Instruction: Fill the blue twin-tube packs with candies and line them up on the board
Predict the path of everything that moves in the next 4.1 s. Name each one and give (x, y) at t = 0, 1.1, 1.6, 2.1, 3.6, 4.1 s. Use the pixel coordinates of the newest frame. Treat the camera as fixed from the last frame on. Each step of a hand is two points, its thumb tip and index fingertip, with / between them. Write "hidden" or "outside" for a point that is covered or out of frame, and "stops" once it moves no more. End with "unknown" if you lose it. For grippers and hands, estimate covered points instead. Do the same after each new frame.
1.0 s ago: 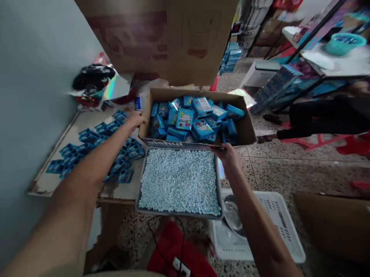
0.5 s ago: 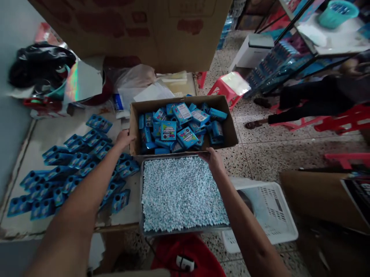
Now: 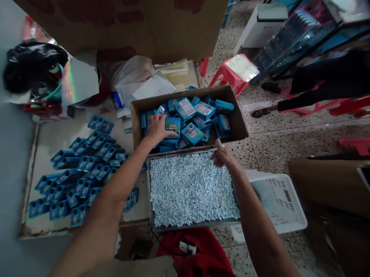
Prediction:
blue candy pack: (172, 127) (201, 191) outside (200, 221) (187, 224) (158, 205)
blue candy pack: (192, 134) (210, 147) (227, 198) (236, 202) (191, 202) (160, 188)
left hand: (175, 133)/(166, 116) (177, 158)/(159, 146) (212, 204)/(191, 187) (186, 185)/(184, 180) (188, 220)/(184, 192) (164, 207)/(160, 189)

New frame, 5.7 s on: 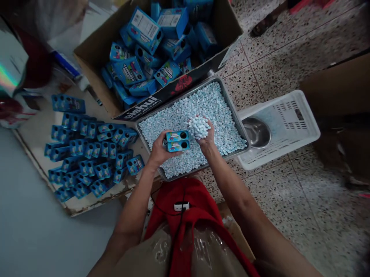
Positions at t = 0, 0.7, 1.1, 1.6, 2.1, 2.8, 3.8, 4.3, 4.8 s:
blue candy pack: (178, 145) (174, 139) (173, 140) (174, 140) (163, 145) (168, 146) (169, 150) (161, 144) (167, 144)
blue candy pack: (177, 135) (172, 132) (171, 131) (172, 133) (160, 136) (167, 138) (165, 142) (157, 137) (164, 136)
handful of pale blue candies: (199, 128) (190, 127) (186, 128) hidden hidden hidden hidden hidden hidden
left hand: (184, 154)/(174, 133) (181, 146)/(172, 129) (180, 145)/(171, 128) (180, 144)/(170, 128) (167, 150)/(154, 134) (172, 150)/(165, 133) (172, 157)/(161, 139) (166, 150)/(152, 136) (171, 147)/(163, 133)
right hand: (206, 115)/(190, 116) (199, 113)/(180, 114) (195, 116)/(176, 119) (178, 131)/(167, 131) (182, 145)/(196, 135) (188, 128)/(181, 132) (173, 124)/(181, 114) (178, 129)/(179, 130) (190, 134)/(190, 124)

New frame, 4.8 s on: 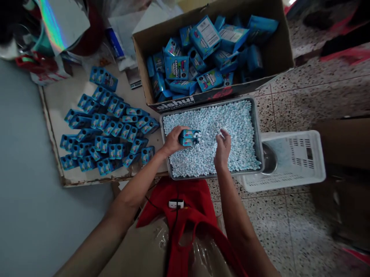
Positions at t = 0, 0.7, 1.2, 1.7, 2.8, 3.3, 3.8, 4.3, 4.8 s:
blue candy pack: (189, 142) (183, 143) (126, 102) (130, 98) stops
blue candy pack: (189, 134) (183, 134) (124, 92) (127, 91) stops
blue candy pack: hidden hidden hidden (171, 68) (173, 86) (170, 109) (162, 140) (179, 139) (190, 147)
blue candy pack: hidden hidden hidden (177, 86) (190, 89) (178, 119) (157, 135) (181, 135) (187, 139)
left hand: (193, 146)/(189, 131) (187, 154)/(180, 128) (129, 109)/(117, 86) (134, 82)/(123, 72) (174, 93)/(172, 90) (176, 112)/(171, 109) (169, 144)/(159, 133) (184, 145)/(179, 131) (193, 152)/(192, 136)
right hand: (217, 139)/(217, 130) (182, 149)/(187, 132) (159, 130)/(163, 113) (211, 83)/(210, 85) (181, 102)/(195, 82) (182, 131)/(182, 109) (187, 130)/(183, 122) (195, 136)/(197, 132) (225, 132)/(200, 128)

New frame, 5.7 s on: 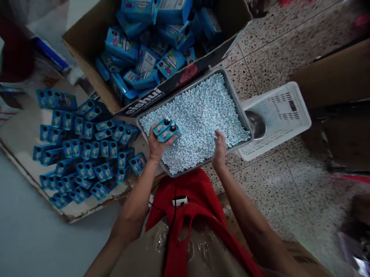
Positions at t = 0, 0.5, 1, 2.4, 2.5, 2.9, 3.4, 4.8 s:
blue candy pack: (169, 135) (182, 131) (192, 128) (173, 132) (174, 134) (165, 140) (175, 143) (171, 134)
blue candy pack: (163, 127) (174, 127) (185, 119) (168, 125) (169, 128) (160, 133) (173, 136) (169, 126)
left hand: (176, 137)/(162, 126) (187, 131)/(170, 125) (196, 133)/(183, 114) (179, 137)/(167, 122) (178, 140)/(166, 125) (169, 145)/(157, 130) (178, 147)/(174, 130) (173, 136)/(168, 121)
right hand: (217, 137)/(213, 131) (201, 136)/(200, 127) (207, 122)/(205, 121) (201, 105)/(206, 99) (192, 112)/(200, 103) (186, 125)/(189, 124) (190, 128)/(176, 134) (189, 121)/(176, 124)

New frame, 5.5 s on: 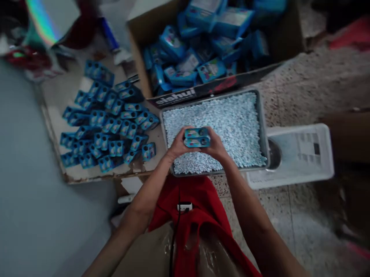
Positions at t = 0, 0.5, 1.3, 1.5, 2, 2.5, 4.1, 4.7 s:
blue candy pack: (197, 142) (141, 183) hidden hidden hidden hidden hidden hidden
blue candy pack: (196, 133) (137, 178) hidden hidden hidden hidden hidden hidden
blue candy pack: (172, 43) (172, 43) (162, 38) (169, 48) (133, 40) (189, 83) (211, 145) (201, 136)
blue candy pack: hidden hidden (193, 65) (194, 58) (194, 51) hidden (213, 134) (201, 128)
handful of pale blue candies: hidden hidden hidden hidden hidden hidden (215, 126) (233, 128)
left hand: (204, 151)/(195, 128) (141, 188)/(132, 180) (173, 40)/(157, 31) (176, 55)/(166, 41) (151, 55)/(132, 41) (192, 94)/(188, 81) (215, 152)/(213, 129) (204, 143)/(201, 125)
right hand: (195, 149)/(201, 132) (167, 177)/(160, 164) (183, 67)/(194, 64) (187, 66)/(194, 59) (197, 53)/(202, 50) unknown

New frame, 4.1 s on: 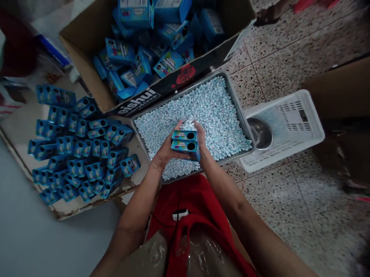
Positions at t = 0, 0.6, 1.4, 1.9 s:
blue candy pack: (185, 148) (174, 140) (178, 137) (176, 127)
blue candy pack: (184, 135) (173, 131) (175, 129) (174, 117)
handful of pale blue candies: (188, 124) (196, 126) (192, 121) hidden
left hand: (189, 155)/(185, 129) (181, 145)/(172, 128) (184, 142)/(173, 125) (183, 135)/(171, 118)
right hand: (197, 119)/(187, 124) (206, 109)/(193, 116) (208, 104)/(187, 115) (193, 124)/(181, 125)

